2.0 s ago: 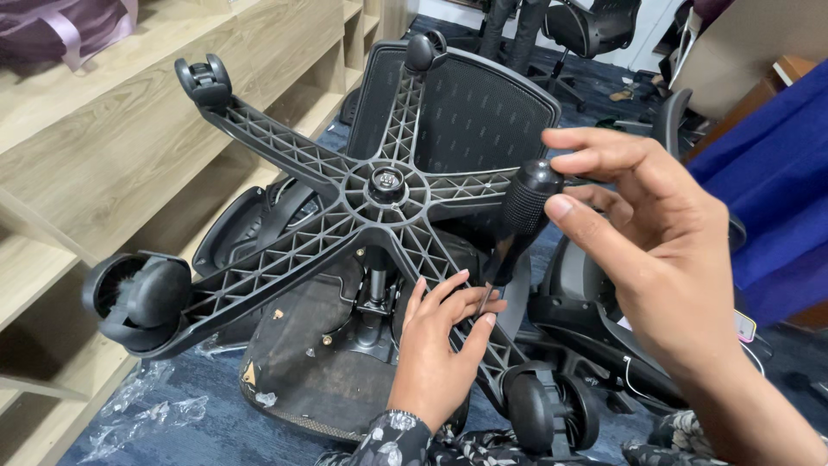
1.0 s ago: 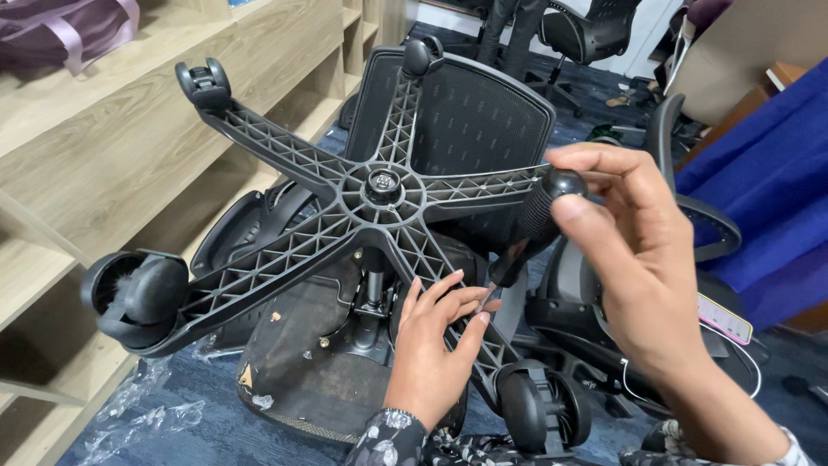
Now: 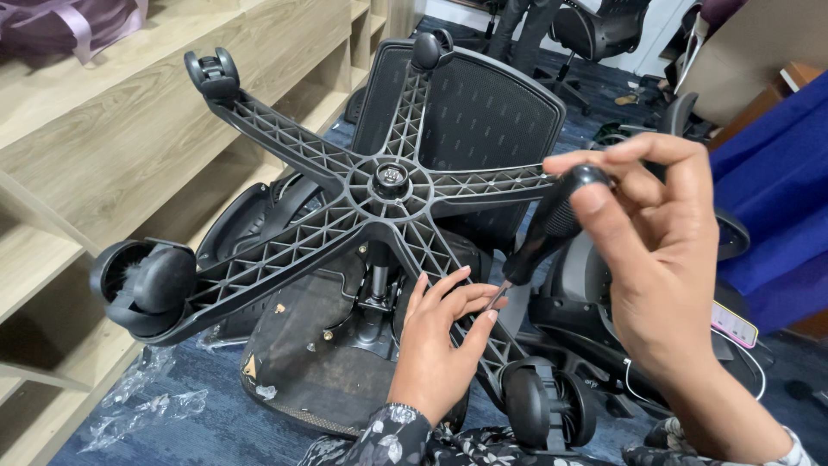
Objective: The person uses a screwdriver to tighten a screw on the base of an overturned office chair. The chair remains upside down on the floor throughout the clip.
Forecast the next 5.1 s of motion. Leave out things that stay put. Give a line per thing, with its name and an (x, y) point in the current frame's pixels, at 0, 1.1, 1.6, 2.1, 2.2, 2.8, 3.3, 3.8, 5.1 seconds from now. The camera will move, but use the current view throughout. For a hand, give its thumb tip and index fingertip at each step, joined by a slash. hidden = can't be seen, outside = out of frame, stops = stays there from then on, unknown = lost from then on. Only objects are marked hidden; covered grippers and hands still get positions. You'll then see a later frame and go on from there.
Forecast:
black-handled screwdriver: (549, 230) (531, 218) (534, 219) (539, 228) (541, 226) (524, 225) (521, 224) (536, 221) (534, 223)
right hand: (581, 188)/(610, 152) (560, 209)/(559, 148) (561, 199)/(561, 149) (534, 218)/(585, 157) (545, 215)/(576, 165) (531, 207)/(563, 157) (555, 200)/(574, 147) (565, 190)/(566, 150) (531, 206)/(580, 154)

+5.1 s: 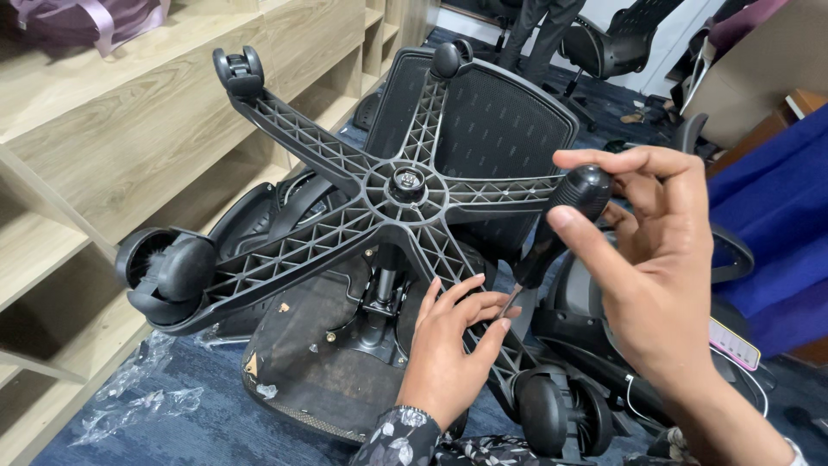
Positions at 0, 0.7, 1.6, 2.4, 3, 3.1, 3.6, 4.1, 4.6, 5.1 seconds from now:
black-handled screwdriver: (559, 228) (544, 233) (575, 245) (560, 237) (550, 234) (535, 232) (540, 233) (539, 233) (545, 238) (546, 238)
left hand: (503, 321)/(508, 306) (506, 326)/(497, 322) (498, 321)/(523, 323) (496, 316)/(522, 314) (515, 315)/(490, 310) (505, 315)/(496, 294) (506, 320)/(492, 319) (487, 319)/(504, 306) (506, 324)/(490, 313) (482, 318)/(502, 312)
right hand: (556, 211)/(609, 162) (584, 213)/(579, 167) (565, 219)/(585, 156) (540, 236)/(546, 188) (529, 244)/(522, 202) (519, 248)/(510, 212) (510, 260)/(506, 216) (507, 259)/(506, 222) (510, 260)/(509, 227) (513, 260)/(512, 227)

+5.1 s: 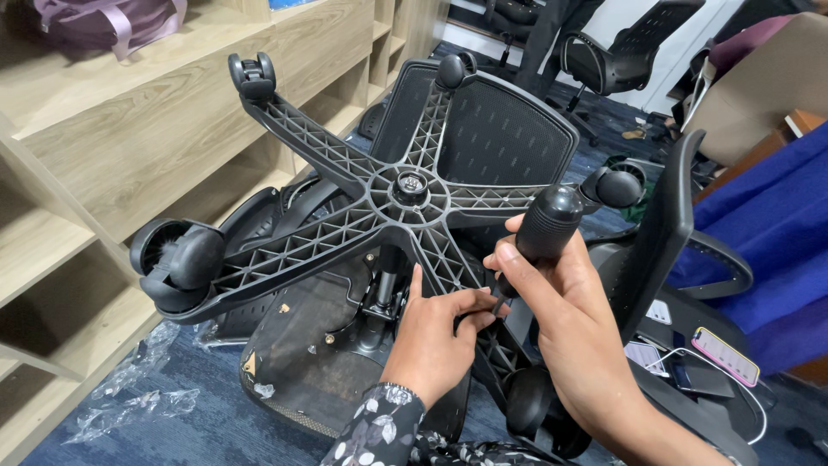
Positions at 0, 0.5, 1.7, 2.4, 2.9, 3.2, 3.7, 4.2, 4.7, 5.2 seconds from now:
black-handled screwdriver: (540, 236) (545, 235) (536, 237) (533, 237) (536, 238) (539, 237) (542, 233) (545, 232) (556, 241) (563, 243)
left hand: (479, 316)/(498, 311) (500, 324)/(484, 322) (488, 308)/(499, 309) (485, 314)/(498, 311) (515, 314)/(506, 280) (484, 307)/(494, 291) (501, 314)/(491, 307) (490, 308)/(501, 305) (516, 317)/(493, 300) (492, 308)/(507, 302)
right hand: (508, 255)/(508, 226) (511, 254)/(511, 228) (504, 255)/(506, 225) (503, 257)/(503, 227) (503, 258)/(505, 226) (505, 256)/(507, 224) (509, 253)/(511, 221) (511, 253)/(514, 223) (521, 262)/(525, 230) (527, 265)/(531, 230)

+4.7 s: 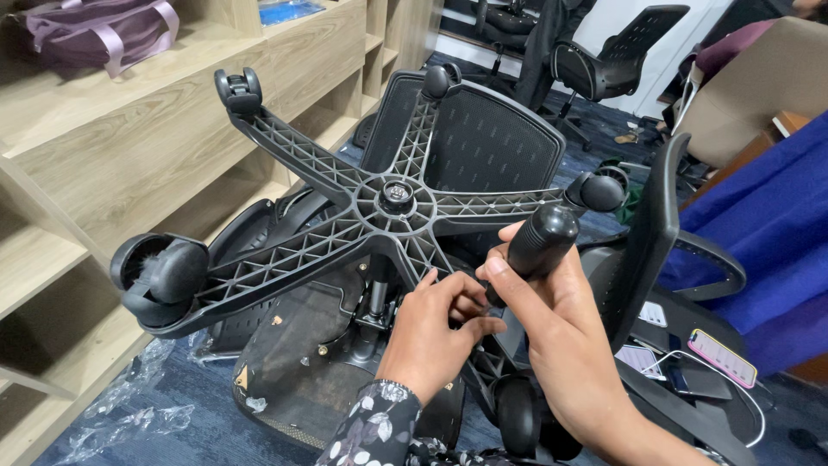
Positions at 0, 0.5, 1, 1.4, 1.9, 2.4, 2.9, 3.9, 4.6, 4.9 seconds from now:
black-handled screwdriver: (533, 247) (540, 249) (540, 240) (536, 232) (529, 227) (525, 225) (544, 225) (550, 230) (552, 227) (560, 227)
left hand: (501, 323)/(478, 307) (477, 314)/(492, 308) (507, 318)/(478, 307) (471, 308)/(492, 302) (494, 321)/(477, 310) (477, 314)/(495, 314) (498, 319)/(499, 314) (508, 326)/(498, 313) (494, 325)/(505, 314) (501, 332)/(494, 318)
right hand: (499, 269)/(504, 237) (505, 272)/(510, 237) (504, 263)/(510, 229) (503, 250)/(508, 224) (496, 243)/(504, 211) (493, 245)/(502, 209) (509, 243)/(517, 211) (510, 242)/(522, 210) (515, 242)/(526, 209) (518, 248)/(535, 211)

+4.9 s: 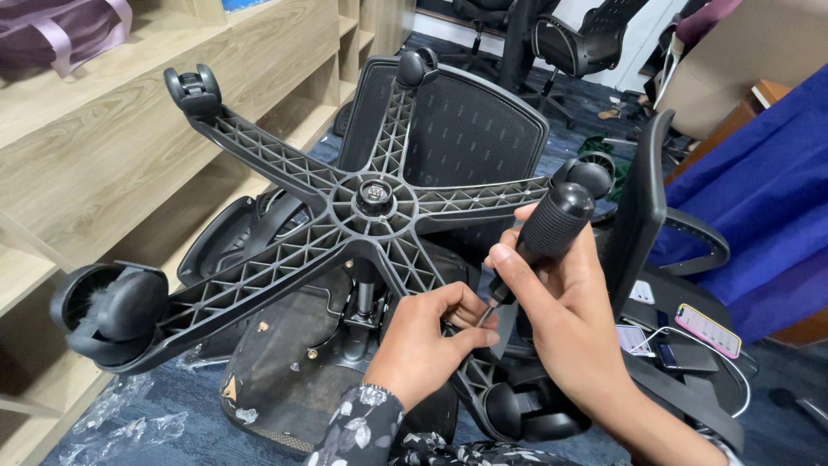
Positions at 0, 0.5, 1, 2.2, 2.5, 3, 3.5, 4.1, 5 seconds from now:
black-handled screwdriver: (545, 233) (528, 235) (506, 236) (513, 229) (519, 239) (503, 224) (505, 231) (518, 232) (502, 223)
left hand: (490, 338)/(482, 323) (475, 326)/(485, 317) (482, 341)/(482, 293) (476, 328)/(489, 322) (487, 335)/(464, 325) (472, 329)/(485, 314) (496, 340)/(480, 307) (466, 328)/(486, 310) (475, 331)/(494, 322)
right hand: (502, 257)/(518, 216) (480, 259)/(497, 209) (459, 273)/(475, 220) (469, 270)/(489, 219) (465, 272)/(487, 221) (466, 266)/(487, 229) (462, 272)/(486, 226) (470, 266)/(488, 218) (468, 265)/(488, 229)

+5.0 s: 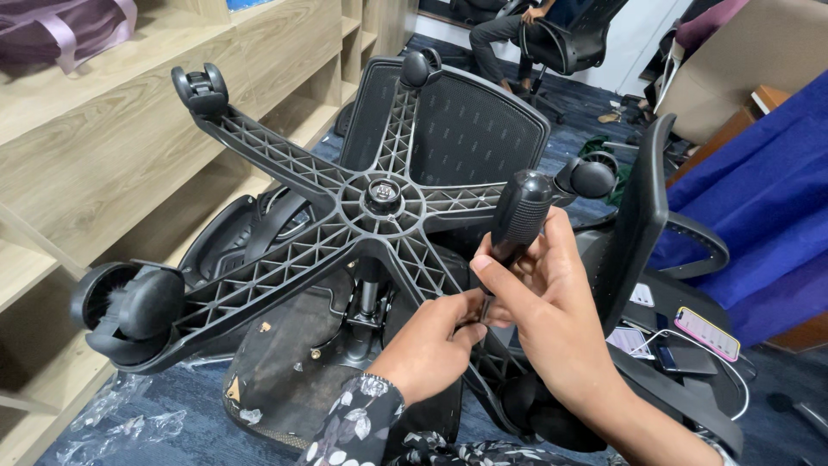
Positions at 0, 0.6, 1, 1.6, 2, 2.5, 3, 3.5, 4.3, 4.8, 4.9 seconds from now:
black-handled screwdriver: (516, 223) (520, 220) (537, 224) (528, 223) (548, 233) (550, 237) (549, 241) (551, 240) (532, 236) (538, 228) (546, 232)
right hand: (482, 264)/(501, 229) (483, 260)/(505, 218) (489, 259)/(513, 211) (490, 254)/(515, 225) (498, 255)/(525, 208) (500, 255)/(529, 210) (498, 258)/(531, 212) (497, 259)/(530, 209) (487, 264)/(522, 221) (491, 263)/(523, 222) (492, 263)/(524, 212)

